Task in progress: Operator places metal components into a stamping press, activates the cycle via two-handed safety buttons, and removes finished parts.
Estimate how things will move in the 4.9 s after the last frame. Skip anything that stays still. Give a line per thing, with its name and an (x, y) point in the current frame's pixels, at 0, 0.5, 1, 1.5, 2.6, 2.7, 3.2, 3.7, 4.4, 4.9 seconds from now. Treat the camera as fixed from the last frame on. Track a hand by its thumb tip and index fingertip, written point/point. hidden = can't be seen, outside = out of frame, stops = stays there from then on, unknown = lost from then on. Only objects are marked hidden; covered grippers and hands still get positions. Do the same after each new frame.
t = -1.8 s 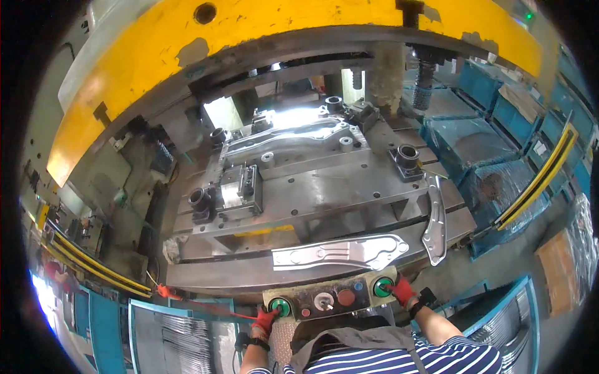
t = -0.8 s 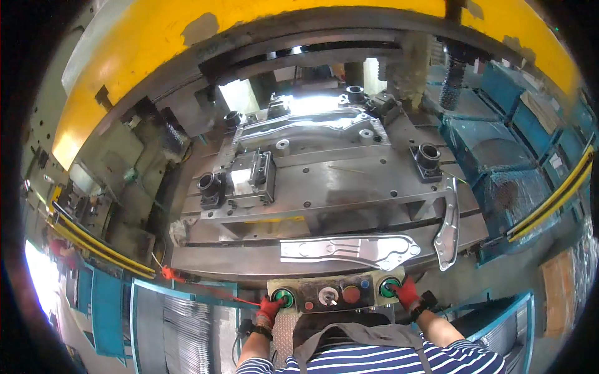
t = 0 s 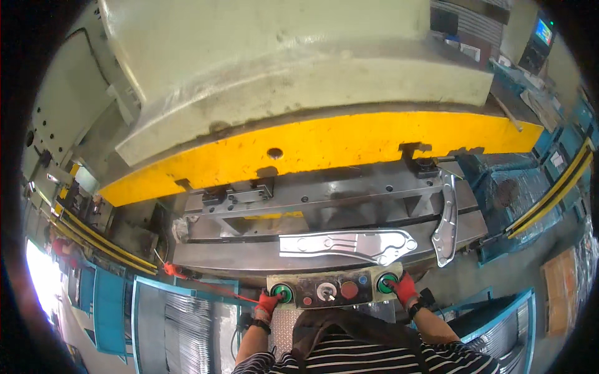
stamped metal bracket: (446, 221) (446, 221) (444, 221) (466, 235) (383, 157) (383, 157) (388, 164) (373, 187) (362, 178) (363, 182)
left hand: (282, 296)/(273, 286) (277, 296)/(271, 292) (265, 294)/(247, 285) (341, 287)/(327, 255) (411, 222)/(391, 184) (411, 224)/(392, 187) (416, 237)/(399, 197) (378, 220)/(377, 212) (387, 245)/(358, 219) (390, 245)/(363, 215)
right hand: (388, 281)/(396, 270) (388, 283)/(399, 276) (437, 219)/(453, 212) (464, 232)/(460, 228) (383, 148)/(381, 151) (384, 153)/(381, 150) (389, 157)/(389, 162) (381, 186)/(375, 169) (360, 179)/(367, 176) (364, 180)/(366, 175)

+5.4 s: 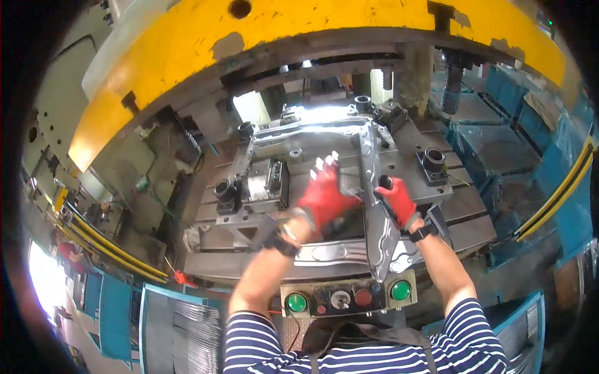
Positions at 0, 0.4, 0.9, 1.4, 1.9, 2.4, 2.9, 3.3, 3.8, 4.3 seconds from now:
stamped metal bracket: (374, 198) (374, 192) (392, 198) (484, 241) (449, 222) (455, 230) stops
stamped metal bracket with holes: (314, 131) (327, 130) (341, 118) (317, 155) (326, 247) (346, 259) (305, 290) (254, 279) (247, 273) (260, 261)
left hand: (354, 197)/(334, 160) (298, 147)/(294, 122) (307, 133)/(306, 109) (272, 188)/(258, 149) (284, 247)/(262, 225) (283, 257)/(261, 239) (276, 275)/(240, 269) (238, 297)/(217, 283) (233, 290)/(221, 269) (243, 264)/(234, 246)
right hand: (375, 190)/(381, 189) (378, 195)/(383, 194) (395, 215)/(401, 199) (481, 241)/(488, 232) (445, 217)/(447, 215) (418, 279)/(424, 242) (355, 303)/(353, 285) (334, 283)/(329, 257) (346, 274)/(344, 253) (326, 276)/(319, 258)

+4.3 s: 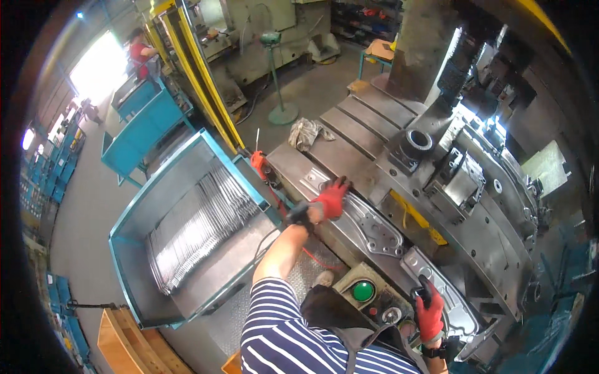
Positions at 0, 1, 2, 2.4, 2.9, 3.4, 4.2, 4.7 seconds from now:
stamped metal bracket with holes: (356, 215) (366, 216) (392, 246) stops
orange air blow gun with hose: (258, 162) (248, 150) (561, 323) (552, 282) (553, 264) (548, 251) (530, 224) (516, 192)
left hand: (337, 203)/(345, 179) (254, 136)/(250, 137) (508, 295)/(519, 274) (425, 305)/(435, 289) (407, 293)/(413, 281) (401, 296)/(407, 283) (393, 298)/(398, 284) (370, 294)/(373, 280)
right hand: (416, 300)/(425, 281) (371, 260)/(382, 240) (543, 306)/(546, 288) (543, 262)/(539, 251) (544, 241)/(536, 245) (540, 229)/(531, 234) (514, 213)/(511, 201) (496, 180)/(494, 184)

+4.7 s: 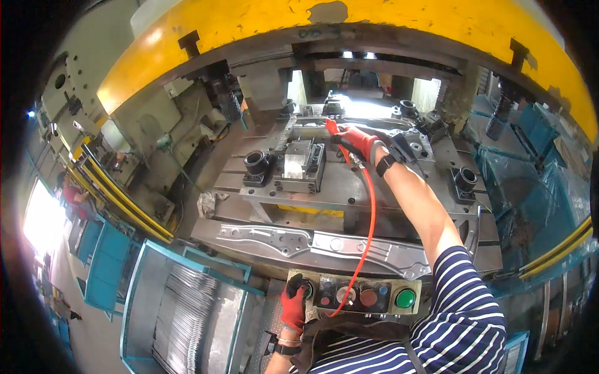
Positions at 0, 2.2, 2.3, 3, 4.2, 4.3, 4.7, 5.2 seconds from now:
orange air blow gun with hose: (334, 131) (458, 158) (458, 157) (414, 166) (186, 235) (187, 238) (186, 247) (185, 244)
left hand: (303, 288)/(301, 276) (341, 275)/(342, 265) (344, 275)/(344, 265) (358, 267)/(354, 253) (202, 248)/(202, 252) (206, 252)/(207, 256) (218, 242)/(217, 243) (222, 242)/(223, 243)
right hand: (331, 137)/(335, 141) (440, 157)/(433, 154) (440, 158)/(434, 154) (403, 179)/(393, 170) (340, 232)/(337, 223) (347, 234)/(347, 227) (317, 237)/(321, 221) (409, 230)/(410, 219)

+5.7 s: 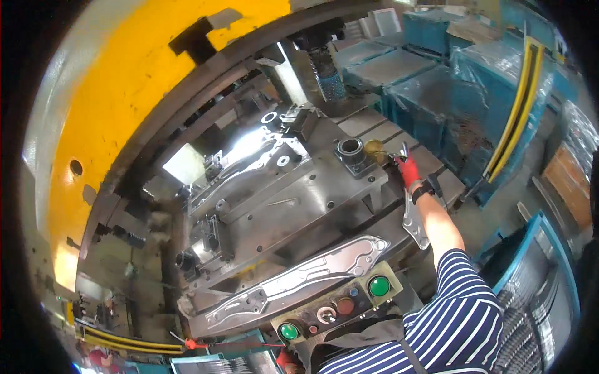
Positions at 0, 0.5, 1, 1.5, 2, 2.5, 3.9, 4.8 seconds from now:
long thin yellow-green oil brush: (391, 154) (398, 139) (410, 127) (310, 127) (298, 132) (286, 131) (201, 195) (185, 205)
left hand: (279, 344)/(284, 344) (284, 340)/(286, 341) (289, 347)/(289, 348) (293, 342)/(294, 344) (298, 352)/(294, 351) (296, 349)/(296, 349) (294, 357)/(296, 358) (292, 358)/(292, 358)
right hand: (393, 155)/(402, 148) (400, 135)/(402, 135) (445, 132)/(434, 131) (348, 112)/(337, 116) (336, 114)/(327, 117) (315, 115)/(313, 115) (229, 170)/(228, 169) (202, 192)/(200, 188)

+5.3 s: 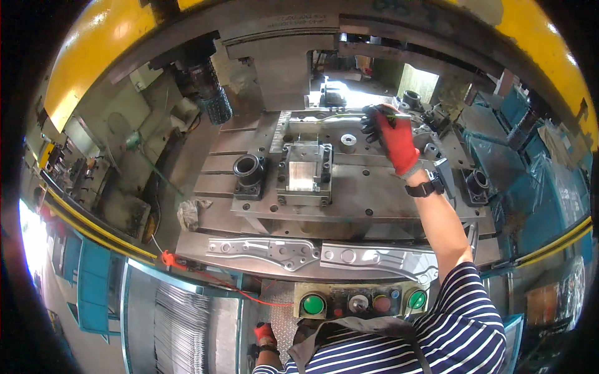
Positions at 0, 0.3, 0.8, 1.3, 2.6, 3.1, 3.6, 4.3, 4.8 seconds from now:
long thin yellow-green oil brush: (358, 115) (359, 116) (358, 113) (366, 117) (459, 133) (456, 128) (370, 134) (346, 129) (362, 102)
left hand: (265, 319)/(268, 321) (265, 319)/(267, 320) (268, 323)/(269, 325) (266, 321)/(267, 323) (274, 315)/(272, 314) (276, 318)/(276, 319) (276, 313)/(275, 314) (269, 314)/(271, 316) (271, 318)/(270, 321)
right hand: (375, 114)/(369, 111) (378, 113)/(372, 110) (378, 109)/(369, 112) (386, 124)/(383, 118) (472, 134)/(467, 134) (473, 137)/(471, 131) (391, 135)/(387, 127) (368, 128)/(364, 121) (376, 102)/(373, 100)

